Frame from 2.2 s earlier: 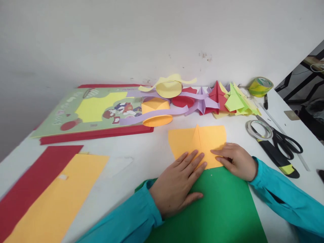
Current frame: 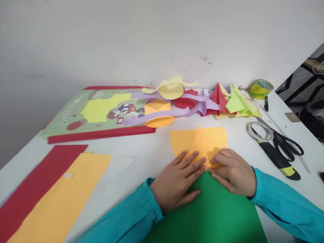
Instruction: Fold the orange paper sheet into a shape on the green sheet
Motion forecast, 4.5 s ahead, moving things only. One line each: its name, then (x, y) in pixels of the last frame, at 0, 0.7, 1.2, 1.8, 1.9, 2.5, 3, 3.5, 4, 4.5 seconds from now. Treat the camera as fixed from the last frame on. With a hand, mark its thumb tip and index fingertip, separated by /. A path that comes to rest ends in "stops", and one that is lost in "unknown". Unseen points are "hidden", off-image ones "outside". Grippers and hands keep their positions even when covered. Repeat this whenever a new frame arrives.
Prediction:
left hand: (198, 191)/(207, 169) (186, 179)/(194, 175) (176, 179)/(186, 178) (175, 172)/(185, 171) (182, 177)/(191, 171) (198, 190)/(205, 170) (198, 189)/(205, 170) (197, 189)/(205, 170) (198, 190)/(208, 171) (199, 188)/(205, 173)
right hand: (211, 175)/(211, 175) (212, 174)/(211, 176) (212, 174)/(212, 177) (212, 173)/(214, 178) (212, 173)/(214, 178) (210, 177)/(208, 175) (222, 169)/(232, 176) (227, 167)/(237, 177) (210, 172)/(215, 177) (209, 172)/(214, 179)

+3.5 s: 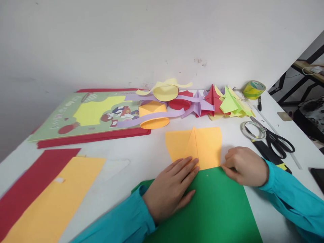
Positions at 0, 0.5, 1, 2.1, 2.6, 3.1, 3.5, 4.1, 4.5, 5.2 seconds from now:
left hand: (193, 189)/(200, 170) (194, 190)/(203, 170) (194, 187)/(200, 172) (176, 179)/(183, 179) (192, 189)/(198, 171) (188, 183)/(194, 173) (180, 182)/(189, 177) (186, 173)/(189, 172) (196, 170)/(196, 168) (198, 176)/(201, 175)
right hand: (222, 166)/(232, 175) (205, 172)/(210, 176) (204, 171)/(210, 178) (215, 165)/(224, 174) (202, 175)/(204, 174) (206, 172)/(213, 179) (212, 169)/(218, 176) (205, 172)/(202, 162) (200, 167)/(200, 166) (202, 172)/(201, 172)

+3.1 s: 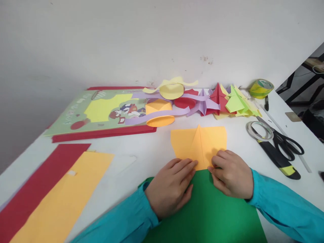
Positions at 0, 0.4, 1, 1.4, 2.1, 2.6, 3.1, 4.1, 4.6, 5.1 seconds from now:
folded orange paper sheet: (199, 148) (200, 148) (198, 147) (199, 145) (203, 149) (205, 148) (210, 148) (202, 150) (199, 152) (193, 151)
left hand: (193, 182)/(198, 172) (185, 180)/(194, 176) (191, 172)/(194, 171) (201, 169)/(201, 167) (203, 176)/(206, 175) (200, 174)/(203, 175) (194, 171)/(198, 174) (197, 171)/(201, 174) (200, 174)/(205, 174) (198, 177)/(205, 176)
right hand: (210, 171)/(217, 178) (216, 169)/(223, 176) (210, 172)/(206, 161) (205, 166)/(205, 165) (207, 171)/(205, 172) (206, 171)/(205, 171) (212, 168)/(209, 169) (210, 170)/(207, 170) (209, 173)/(207, 173) (209, 171)/(210, 173)

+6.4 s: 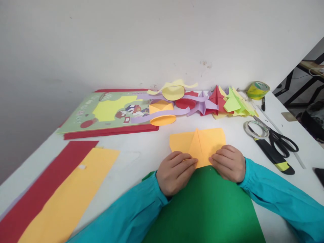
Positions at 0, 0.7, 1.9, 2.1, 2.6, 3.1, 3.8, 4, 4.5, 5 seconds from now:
folded orange paper sheet: (199, 147) (203, 149) (207, 148) (204, 150) (199, 149) (195, 151) (192, 147) (193, 147) (196, 148) (198, 148)
left hand: (195, 167)/(198, 167) (201, 174)/(205, 173) (193, 171)/(192, 175) (197, 172)/(190, 178) (195, 170)/(200, 169) (198, 174)/(203, 173) (192, 167)/(196, 167) (193, 167)/(197, 167) (197, 168)/(199, 167) (199, 170)/(200, 168)
right hand: (212, 163)/(209, 162) (207, 170)/(205, 172) (211, 166)/(207, 168) (210, 168)/(206, 169) (210, 167)/(204, 166) (207, 169)/(207, 172) (211, 165)/(215, 166) (212, 164)/(216, 167) (209, 178)/(205, 161) (205, 172)/(201, 145)

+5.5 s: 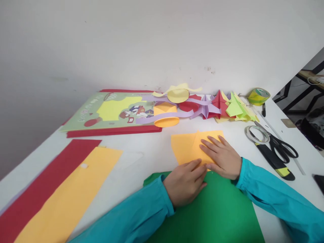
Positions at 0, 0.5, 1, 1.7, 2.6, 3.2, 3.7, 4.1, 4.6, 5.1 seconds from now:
left hand: (208, 183)/(208, 171) (208, 185)/(207, 172) (205, 183)/(207, 170) (188, 180)/(196, 172) (181, 178)/(188, 170) (177, 177)/(183, 167) (177, 184)/(185, 173) (176, 168)/(182, 164) (175, 160)/(179, 156) (175, 157)/(178, 151)
right hand: (203, 166)/(199, 146) (195, 150)/(196, 134) (204, 156)/(197, 146) (207, 159)/(199, 149) (207, 159)/(199, 150) (203, 165)/(195, 158) (201, 171)/(190, 168) (201, 173)/(188, 169) stops

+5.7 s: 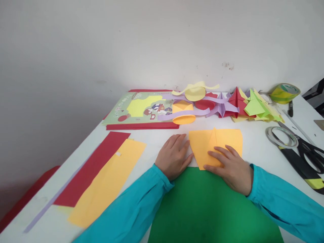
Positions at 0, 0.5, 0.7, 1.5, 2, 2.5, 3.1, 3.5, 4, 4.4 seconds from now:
left hand: (192, 153)/(191, 142) (190, 168)/(198, 162) (192, 174)/(201, 170) (190, 166)/(197, 166) (189, 165)/(197, 162) (189, 163)/(198, 158) (185, 152)/(192, 146) (183, 148)/(189, 142) (188, 149)/(190, 146) (190, 155)/(193, 153)

